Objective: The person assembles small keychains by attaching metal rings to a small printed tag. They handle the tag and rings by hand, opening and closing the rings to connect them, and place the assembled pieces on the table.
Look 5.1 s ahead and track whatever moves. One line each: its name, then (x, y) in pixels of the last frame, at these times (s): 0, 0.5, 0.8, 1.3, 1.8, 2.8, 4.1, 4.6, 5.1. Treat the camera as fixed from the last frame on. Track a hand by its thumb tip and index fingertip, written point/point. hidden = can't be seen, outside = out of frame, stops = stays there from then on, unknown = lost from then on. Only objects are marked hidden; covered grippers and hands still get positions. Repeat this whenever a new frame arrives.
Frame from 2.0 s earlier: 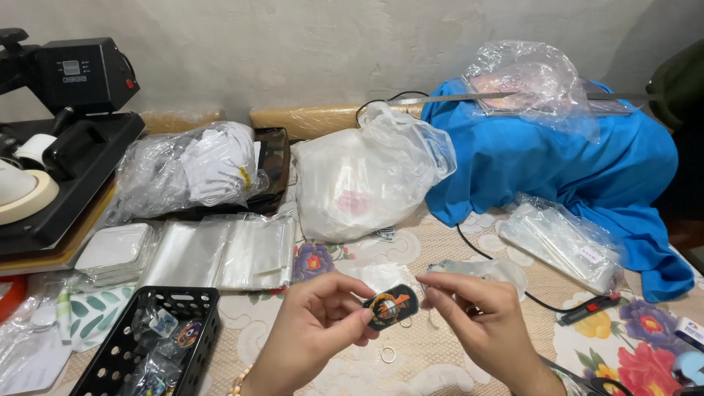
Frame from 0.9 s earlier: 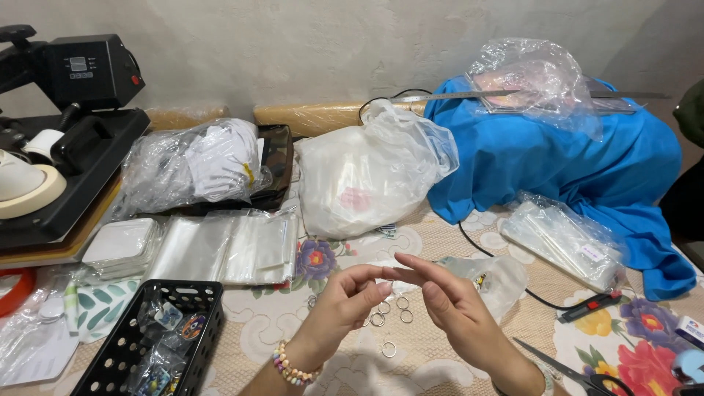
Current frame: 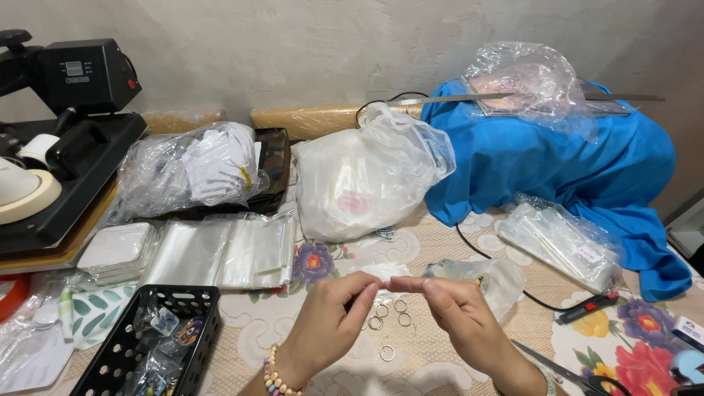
black tag with orange print: (356, 308) (356, 308) (355, 308) (368, 327) (385, 312) (408, 324) (410, 327) (410, 325) (409, 317)
left hand: (374, 286)/(388, 291) (400, 303)/(405, 296) (394, 296)/(400, 304) (364, 276)/(369, 289) (342, 262)/(373, 282) (390, 319)/(404, 313) (387, 320)/(391, 319) (388, 321)/(390, 317) (385, 319)/(393, 309)
right hand: (426, 282)/(390, 282) (431, 289)/(376, 294) (423, 290)/(412, 304) (368, 352)/(380, 336) (402, 325)/(405, 332) (427, 326)/(429, 338) (427, 327)/(430, 337) (426, 324)/(430, 336) (427, 311)/(435, 334)

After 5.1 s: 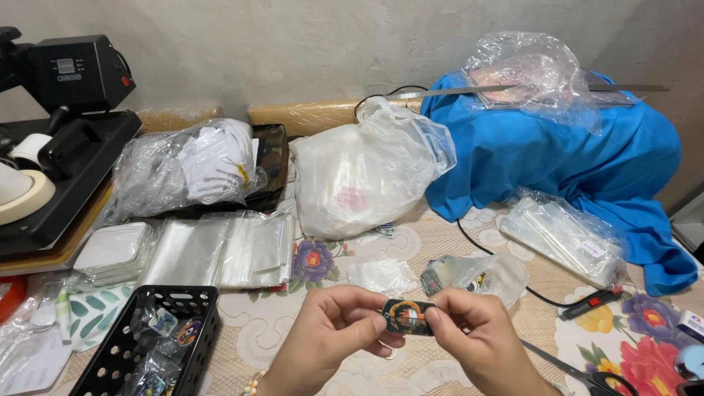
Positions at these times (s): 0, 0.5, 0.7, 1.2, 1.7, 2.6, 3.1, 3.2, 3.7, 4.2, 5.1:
black tag with orange print: (409, 318) (407, 319) (406, 320) (408, 318) (410, 324) (411, 324) (416, 309) (411, 310) (394, 328) (403, 339) (399, 332)
left hand: (385, 321)/(393, 309) (385, 321)/(383, 312) (384, 316)/(384, 313) (385, 320)/(391, 311) (392, 320)/(390, 316) (389, 318)/(391, 317) (394, 337)/(399, 278) (401, 340)/(400, 285) (388, 322)/(405, 336) (396, 344)/(406, 322) (390, 330)/(404, 325)
right hand: (428, 311)/(436, 334) (426, 314)/(438, 337) (425, 317)/(440, 340) (428, 316)/(439, 336) (427, 327)/(438, 341) (428, 324)/(438, 338) (435, 304)/(431, 323) (430, 305)/(433, 328) (416, 329)/(429, 323) (418, 331)/(423, 332) (424, 334)/(424, 348)

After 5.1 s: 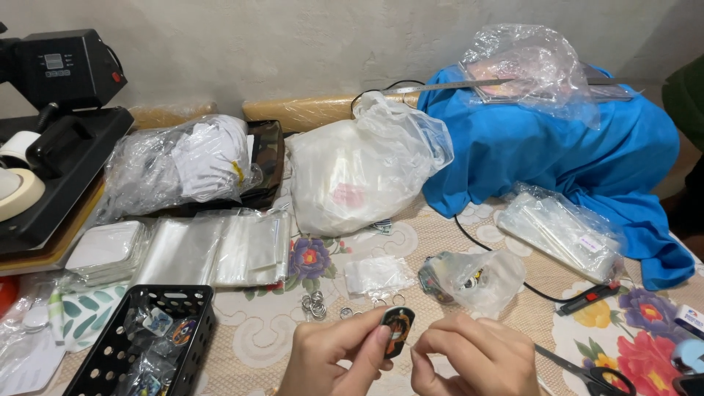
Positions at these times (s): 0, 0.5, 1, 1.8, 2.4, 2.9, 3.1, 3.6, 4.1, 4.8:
black tag with orange print: (396, 332) (391, 333) (406, 333) (388, 309) (391, 327) (388, 331) (388, 330) (387, 331) (390, 328) (396, 324)
left hand: (386, 331)/(401, 325) (387, 321)/(403, 313) (400, 343)/(411, 322) (379, 299)/(383, 288) (388, 319)/(400, 295) (385, 325)/(398, 302) (383, 323)/(397, 299) (384, 326)/(397, 304) (387, 333)/(390, 302) (384, 331)/(395, 307)
right hand: (422, 335)/(422, 349) (439, 320)/(447, 298) (411, 327)/(421, 329) (429, 314)/(429, 302) (409, 327)/(408, 313) (422, 332)/(404, 318) (428, 336)/(407, 318) (419, 337)/(407, 317) (411, 331)/(414, 317) (409, 319)/(413, 319)

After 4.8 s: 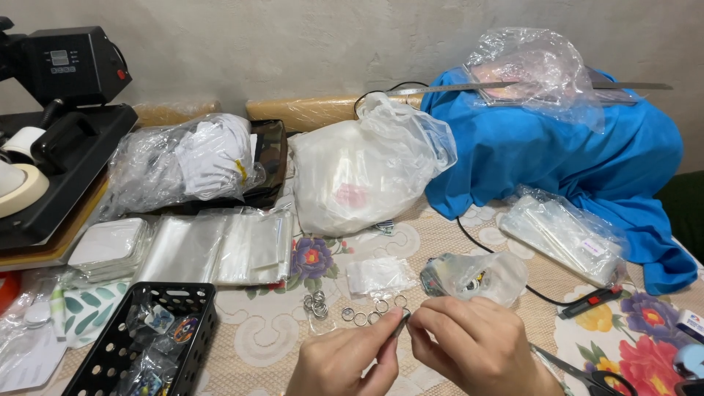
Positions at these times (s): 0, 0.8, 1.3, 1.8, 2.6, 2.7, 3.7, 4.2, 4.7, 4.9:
black tag with orange print: (399, 326) (396, 330) (393, 325) (387, 324) (396, 343) (396, 343) (393, 342) (390, 332) (395, 332) (398, 331)
left hand: (388, 333)/(398, 309) (389, 336)/(399, 311) (386, 331)/(392, 303) (383, 315)/(393, 292) (390, 336)/(397, 319) (390, 337)/(396, 320) (386, 337)/(394, 317) (382, 332)/(393, 310) (387, 334)/(400, 317) (389, 334)/(401, 316)
right hand: (413, 321)/(417, 321) (418, 332)/(420, 323) (415, 332)/(420, 337) (416, 350)/(418, 346) (442, 376)/(416, 333) (440, 374)/(416, 335) (435, 378)/(417, 333) (438, 375)/(419, 330) (415, 342)/(415, 330) (411, 336)/(415, 326)

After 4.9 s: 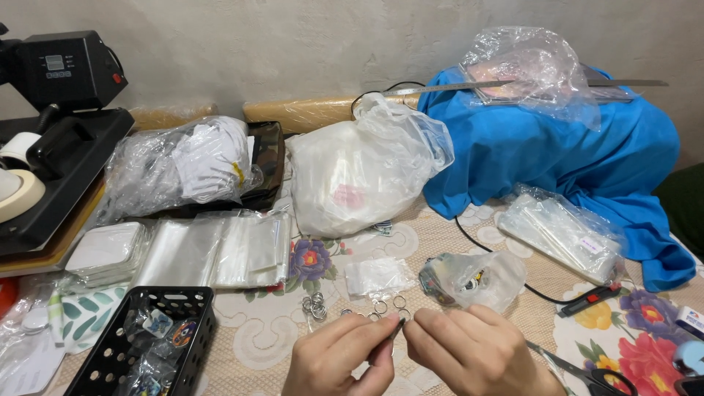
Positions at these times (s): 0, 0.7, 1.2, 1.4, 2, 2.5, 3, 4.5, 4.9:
black tag with orange print: (394, 331) (383, 338) (395, 342) (396, 336) (396, 333) (396, 333) (395, 334) (392, 333) (383, 317)
left hand: (386, 334)/(397, 316) (383, 328)/(383, 306) (393, 341)/(389, 326) (389, 337)/(389, 324) (389, 335)/(388, 324) (388, 335)/(387, 321) (391, 329)/(383, 319) (389, 324)/(381, 310) (378, 308)/(378, 277)
right hand: (407, 335)/(411, 326) (412, 349)/(428, 347) (411, 332)/(412, 326) (415, 326)/(414, 326) (416, 318)/(412, 328) (415, 316)/(412, 327) (414, 316)/(406, 322) (413, 334)/(414, 312) (435, 392)/(466, 381)

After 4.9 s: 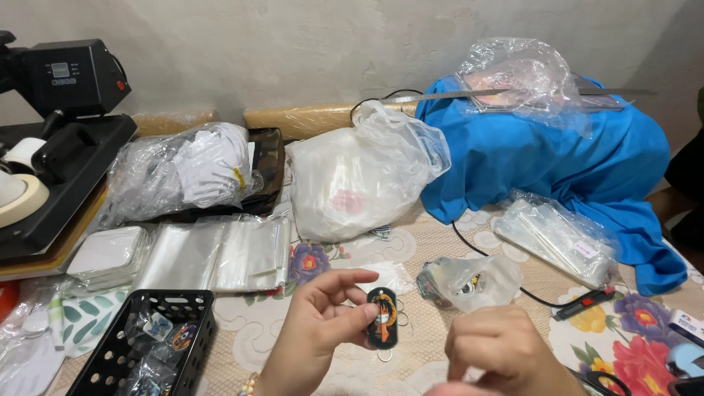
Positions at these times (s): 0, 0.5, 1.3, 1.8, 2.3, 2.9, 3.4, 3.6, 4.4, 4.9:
black tag with orange print: (382, 318) (386, 310) (402, 322) (402, 330) (402, 330) (402, 329) (402, 329) (403, 327) (392, 331) (407, 313)
left hand: (378, 309)/(378, 279) (379, 304)/(366, 291) (380, 318)/(385, 310) (385, 321)/(381, 315) (384, 319)/(385, 315) (383, 317)/(388, 312) (385, 316)/(387, 314) (381, 314)/(390, 308) (391, 321)/(370, 314) (341, 299)/(359, 282)
right hand: (432, 390)/(463, 380) (395, 364)/(405, 274) (405, 347)/(406, 299) (406, 358)/(407, 307) (405, 359)/(407, 308) (406, 356)/(409, 308) (404, 356)/(409, 307) (407, 355)/(410, 305) (393, 357)/(396, 310) (419, 326)/(404, 294)

